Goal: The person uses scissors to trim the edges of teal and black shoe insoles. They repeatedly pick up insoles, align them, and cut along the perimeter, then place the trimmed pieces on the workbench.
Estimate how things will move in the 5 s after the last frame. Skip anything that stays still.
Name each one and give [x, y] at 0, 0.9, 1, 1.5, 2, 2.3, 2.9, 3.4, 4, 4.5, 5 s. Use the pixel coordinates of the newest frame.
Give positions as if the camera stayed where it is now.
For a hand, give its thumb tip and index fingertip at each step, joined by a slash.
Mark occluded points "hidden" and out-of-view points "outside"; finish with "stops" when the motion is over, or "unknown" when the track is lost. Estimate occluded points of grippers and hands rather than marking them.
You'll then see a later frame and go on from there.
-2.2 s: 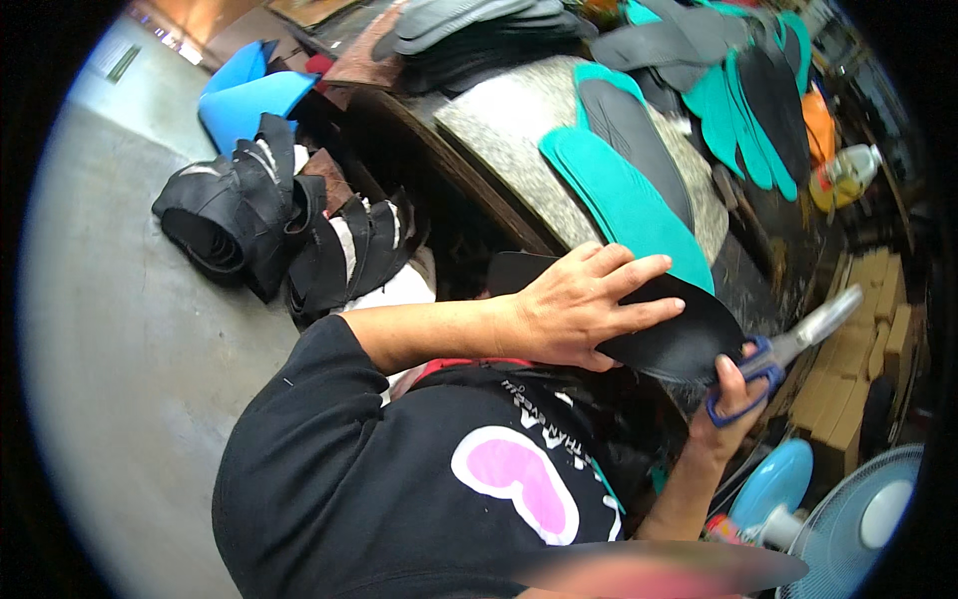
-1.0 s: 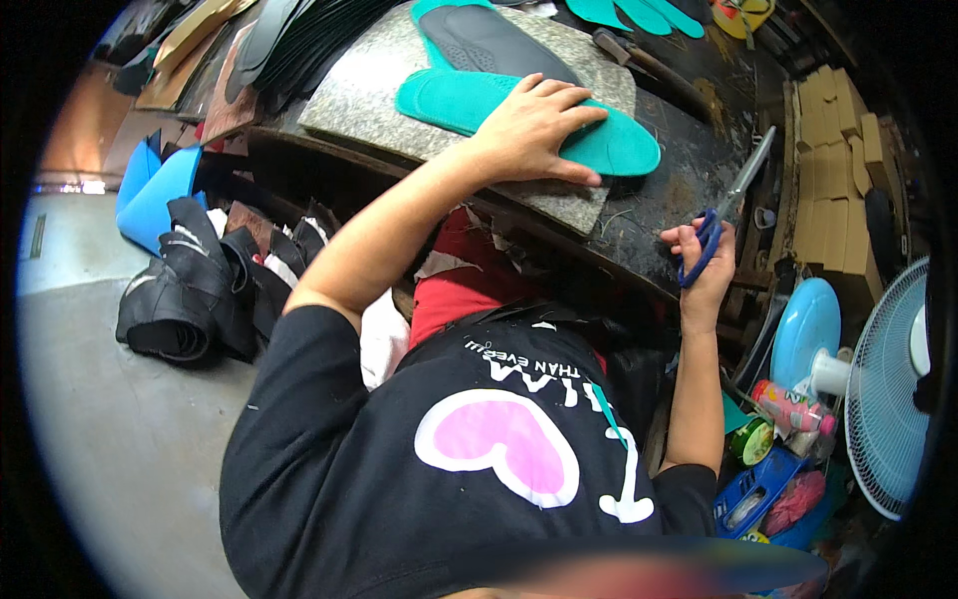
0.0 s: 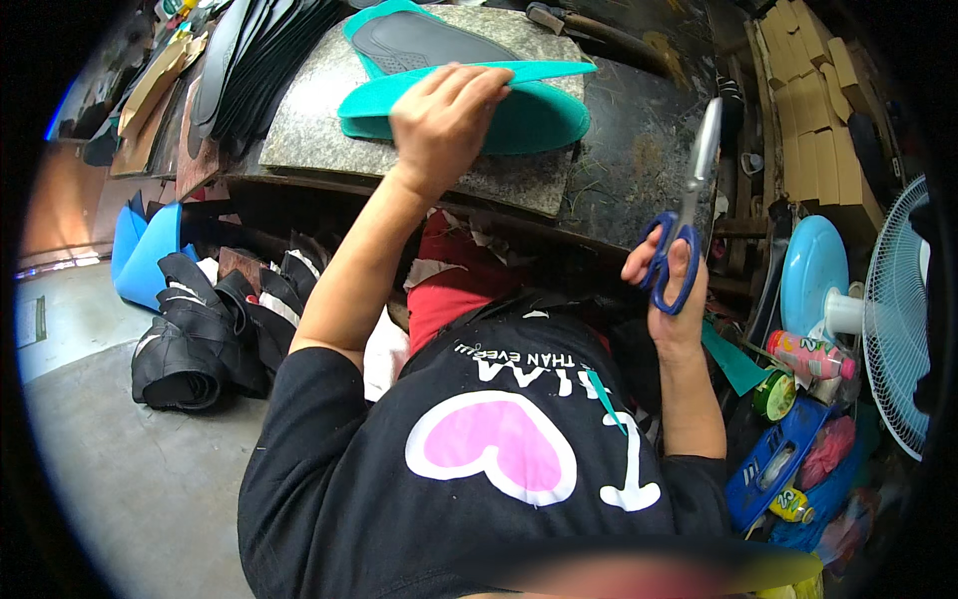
blue-handled scissors: [689, 210] [702, 224] [663, 275] [636, 252] [604, 271] [608, 271] [692, 186] [686, 168] [686, 157] [675, 159] [685, 158]
black and teal insole: [467, 82] [474, 220] [468, 220] [468, 227] [473, 215] [466, 214] [501, 242] [248, 19] [231, 75] hidden hidden
black and teal insole: [486, 123] [486, 123] [486, 123] [486, 123] [486, 123] [486, 123] [486, 123] [486, 123] [486, 123] [459, 124] [436, 244]
left hand: [509, 88]/[516, 69] [512, 252]/[502, 223] [507, 245]/[496, 218] [505, 250]/[504, 220] [503, 240]/[523, 176] [499, 239]/[514, 175] [542, 308]/[614, 244] [282, 40]/[248, 4] [361, 45]/outside [489, 158]/[493, 63] [483, 165]/[496, 139]
right hand: [681, 237]/[649, 233] [652, 260]/[677, 240] [640, 289]/[667, 267] [643, 292]/[668, 268] [659, 317]/[597, 327] [634, 311]/[605, 322] [634, 249]/[651, 206] [645, 199]/[659, 188] [644, 187]/[656, 177] [638, 186]/[647, 177] [626, 194]/[654, 165]

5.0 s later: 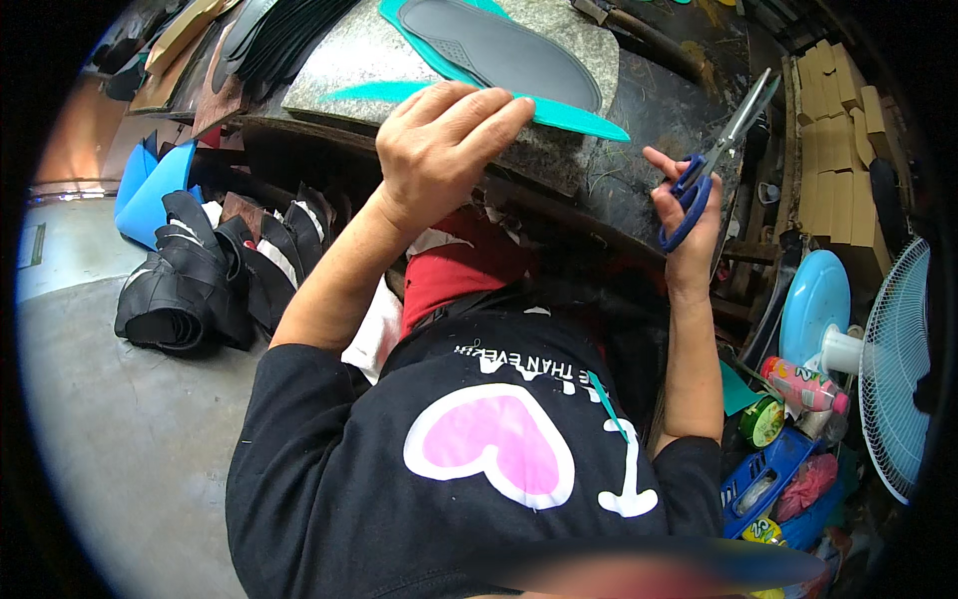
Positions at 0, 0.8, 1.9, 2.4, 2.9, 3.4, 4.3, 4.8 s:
blue-handled scissors: [709, 160] [638, 211] [693, 276] [658, 265] [666, 267] [664, 255] [653, 256] [690, 181]
black and teal insole: [479, 108] [519, 99] [478, 196] [480, 200] [471, 198] [471, 193] [458, 199] [467, 182]
left hand: [510, 128]/[527, 104] [537, 70]/[553, 61] [542, 216]/[541, 174] [538, 218]/[532, 172] [532, 217]/[527, 171] [523, 213]/[528, 162] [514, 226]/[524, 174] [502, 162]/[506, 131]
right hand: [647, 185]/[677, 163] [685, 230]/[612, 256] [661, 274]/[688, 265] [648, 307]/[682, 280] [652, 309]/[686, 281] [651, 300]/[681, 271] [645, 289]/[669, 269] [641, 238]/[665, 214]

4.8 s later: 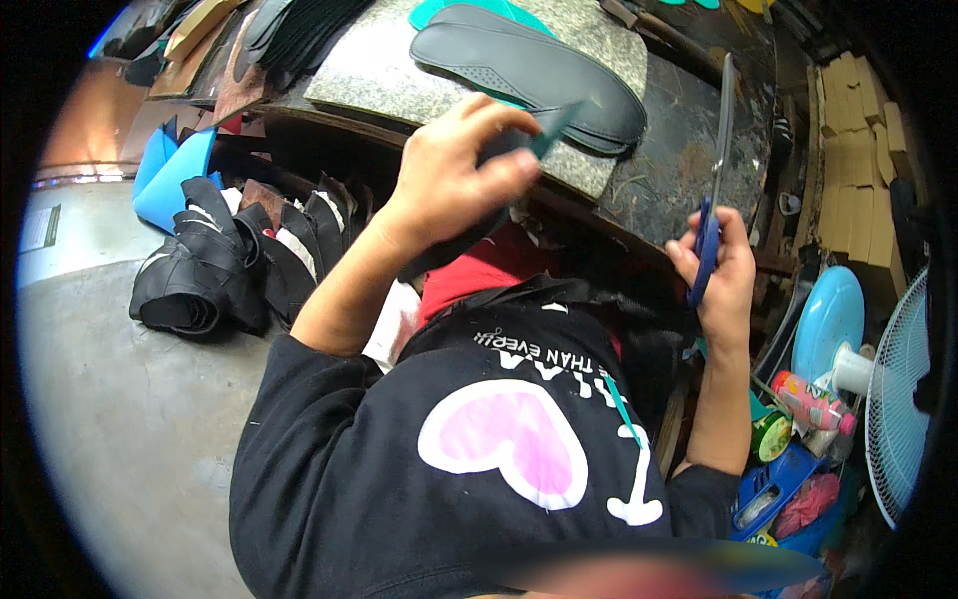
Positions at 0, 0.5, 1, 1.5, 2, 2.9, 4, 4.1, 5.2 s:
blue-handled scissors: [714, 192] [657, 210] [671, 230] [742, 168] [693, 196] [747, 133] [638, 256] [643, 253] [696, 140]
black and teal insole: [491, 183] [475, 175] [506, 196] [577, 207] [471, 163] [612, 153] [515, 98] [515, 98] [568, 127]
left hand: [527, 164]/[532, 132] [492, 114]/[531, 147] [540, 164]/[546, 167] [613, 246]/[640, 139] [498, 94]/[576, 137] [589, 134]/[594, 91] [502, 100]/[508, 78] [503, 101]/[509, 79] [550, 139]/[557, 112]
right hand: [662, 247]/[687, 223] [652, 248]/[685, 223] [664, 250]/[682, 240] [684, 196]/[697, 159] [687, 236]/[718, 207] [680, 143]/[707, 135] [622, 309]/[647, 283] [622, 305]/[649, 279] [634, 184]/[656, 165]

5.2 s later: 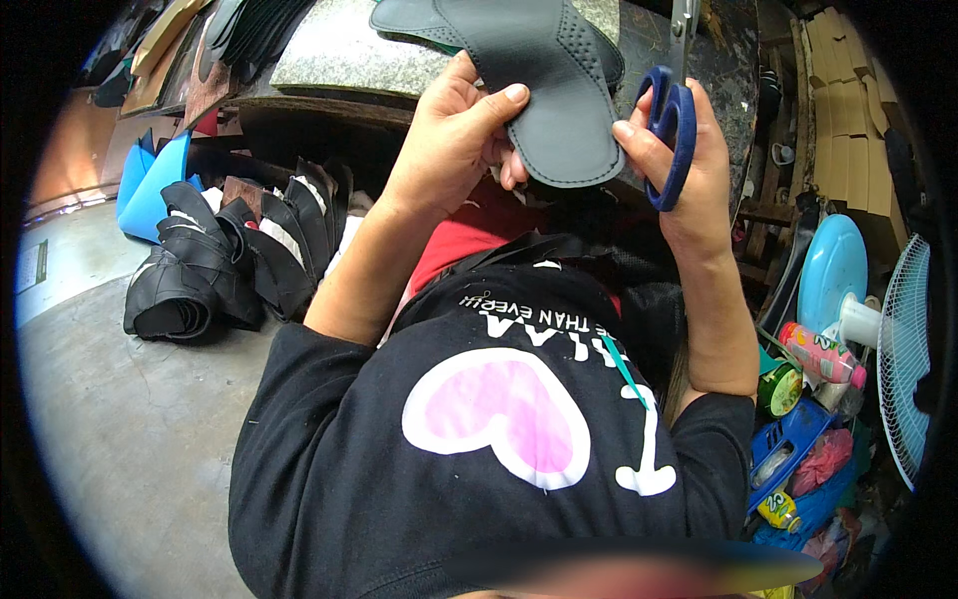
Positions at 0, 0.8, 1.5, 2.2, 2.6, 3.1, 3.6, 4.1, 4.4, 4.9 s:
blue-handled scissors: [678, 75] [694, 84] [704, 83] [708, 90] [676, 131] [598, 157] [578, 185] [710, 103] stops
black and teal insole: [539, 72] [530, 46] [534, 43] [525, 42] outside [378, 5] [384, 6] [364, 5] outside outside
left hand: [520, 86]/[526, 60] [520, 72]/[512, 49] [530, 79]/[508, 48] [518, 72]/[512, 52] [448, 27]/[436, 9] [444, 43]/[433, 23] [437, 50]/[448, 19] [370, 65]/[372, 20] outside outside
right hand: [615, 124]/[637, 104] [635, 132]/[649, 105] [641, 132]/[651, 95] [634, 141]/[662, 110] [688, 190]/[636, 170] [660, 213]/[572, 233] [622, 264]/[569, 250] [707, 125]/[693, 128] [700, 123]/[691, 131] [699, 127]/[693, 133]

